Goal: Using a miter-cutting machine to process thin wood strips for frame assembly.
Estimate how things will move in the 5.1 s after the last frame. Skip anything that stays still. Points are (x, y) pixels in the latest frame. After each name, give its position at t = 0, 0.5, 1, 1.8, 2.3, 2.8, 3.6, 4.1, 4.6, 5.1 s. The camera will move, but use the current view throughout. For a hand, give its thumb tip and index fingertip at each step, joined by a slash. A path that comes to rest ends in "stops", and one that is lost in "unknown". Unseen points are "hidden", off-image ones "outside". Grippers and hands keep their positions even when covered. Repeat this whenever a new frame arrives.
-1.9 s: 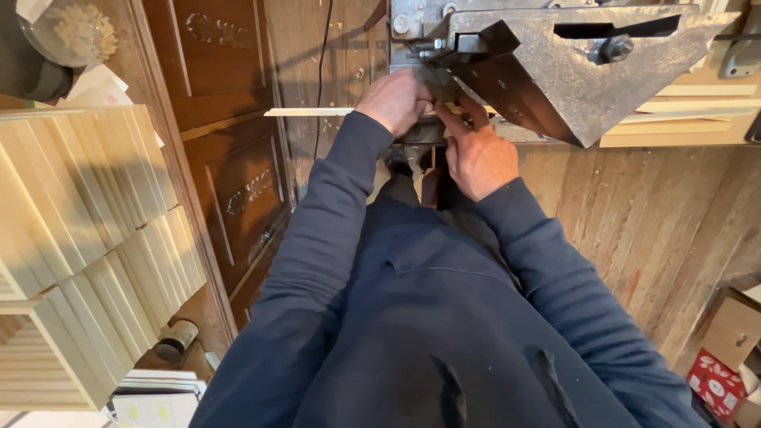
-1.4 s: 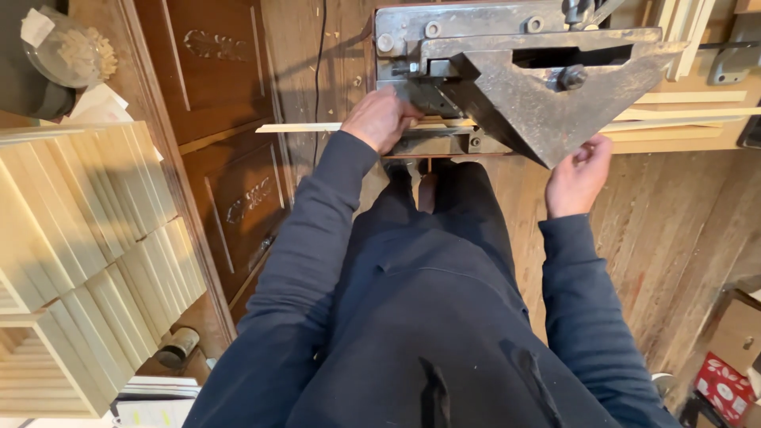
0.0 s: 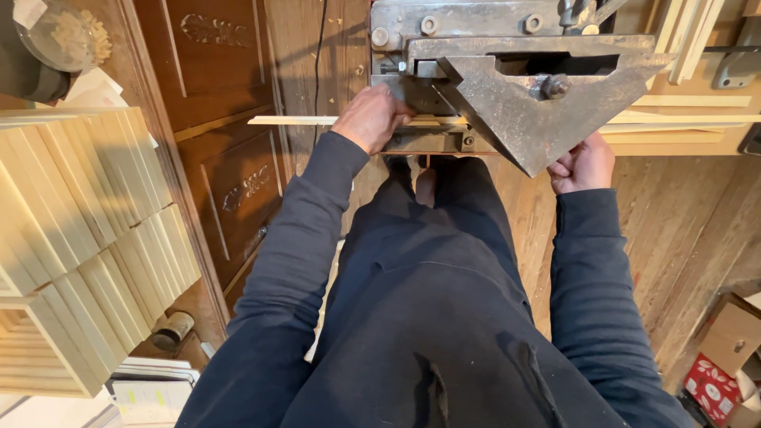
left hand: (402, 116)/(409, 113) (402, 116)/(409, 111) (416, 116)/(420, 110) (420, 117)/(426, 113) stops
right hand: (582, 123)/(577, 127) (581, 120)/(581, 132) (606, 111)/(589, 125) (588, 113)/(571, 133) (587, 112)/(569, 132) (567, 166)/(564, 167) (538, 115)/(542, 97) (511, 130)/(519, 110) (511, 131)/(518, 111) (508, 135)/(509, 116)

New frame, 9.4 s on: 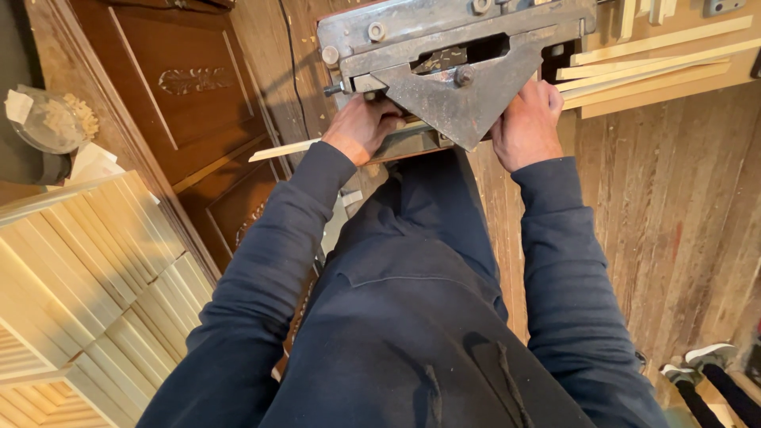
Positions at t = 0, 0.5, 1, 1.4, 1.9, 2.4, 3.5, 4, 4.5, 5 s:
right hand: (491, 115)/(488, 94) (494, 117)/(491, 92) (488, 113)/(494, 91) (490, 113)/(492, 89) (495, 113)/(493, 96) (490, 117)/(488, 97) (485, 117)/(492, 96) (487, 119)/(487, 85) (495, 116)/(482, 90) (520, 113)/(513, 90)

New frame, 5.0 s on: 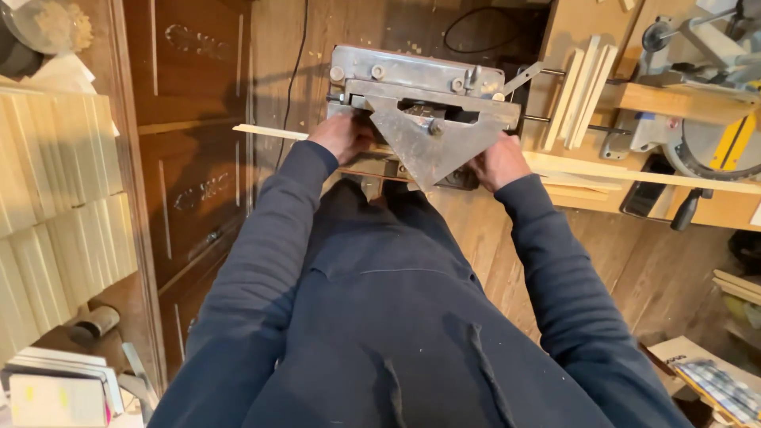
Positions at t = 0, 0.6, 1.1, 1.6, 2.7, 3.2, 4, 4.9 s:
long thin wood strip: (654, 178) (633, 144) (592, 134) stops
wooden pencil: hidden hidden (533, 186) hidden hidden hidden (374, 161) (370, 160)
left hand: (370, 144)/(371, 141) (374, 144)/(373, 140) (373, 142)/(372, 139) (371, 142)/(370, 138) (371, 144)/(368, 139) (368, 139)/(369, 132) (271, 140)/(264, 128) (260, 127)/(257, 118)
right hand: (466, 163)/(466, 144) (483, 149)/(486, 140) (520, 177)/(528, 174) (427, 170)/(416, 169) (405, 169)/(401, 175) (361, 176)/(369, 142) (368, 162)/(368, 138) (369, 164)/(369, 137)

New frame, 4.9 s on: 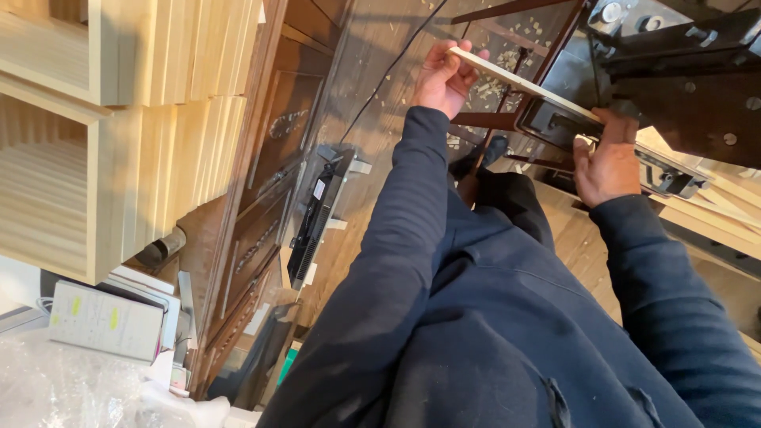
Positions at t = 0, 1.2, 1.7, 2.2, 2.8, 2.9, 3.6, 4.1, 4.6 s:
short mitered wood strip: (541, 94) (565, 86) (545, 92) (538, 94) (548, 97) (547, 92) (550, 96) stops
wooden pencil: (585, 140) (605, 135) (584, 154) hidden hidden hidden hidden hidden hidden
left hand: (452, 61)/(452, 48) (596, 80)/(594, 80) (589, 113)/(590, 105) (580, 116)/(582, 109) (592, 115)/(593, 108) stops
right hand: (581, 144)/(599, 112) (591, 144)/(619, 107) (585, 153)/(616, 111) (654, 217)/(640, 217) (733, 148)/(756, 152) (749, 157)/(754, 151) (739, 156)/(723, 154) (758, 157)/(748, 149) (756, 156)/(746, 147)

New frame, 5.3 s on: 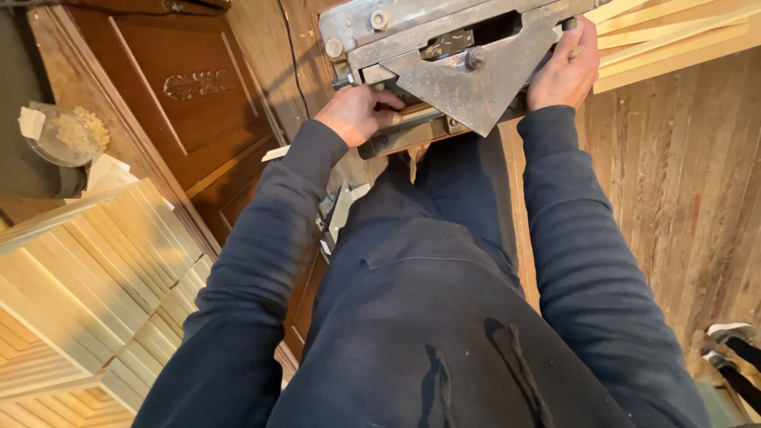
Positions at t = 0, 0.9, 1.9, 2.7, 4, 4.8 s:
short mitered wood strip: (353, 132) (355, 134) (352, 190) (482, 239) (485, 245) (509, 214)
wooden pencil: hidden hidden hidden (548, 171) (574, 197) (622, 166)
left hand: (397, 120)/(397, 105) (396, 121)/(397, 107) (341, 167)/(358, 154) (480, 253)/(485, 234) (481, 262)/(491, 247) (503, 236)/(515, 223)
right hand: (577, 25)/(574, 16) (577, 19)/(571, 15) (613, 87)/(601, 80) (529, 180)/(518, 190) (539, 193)/(531, 189) (580, 162)/(571, 159)

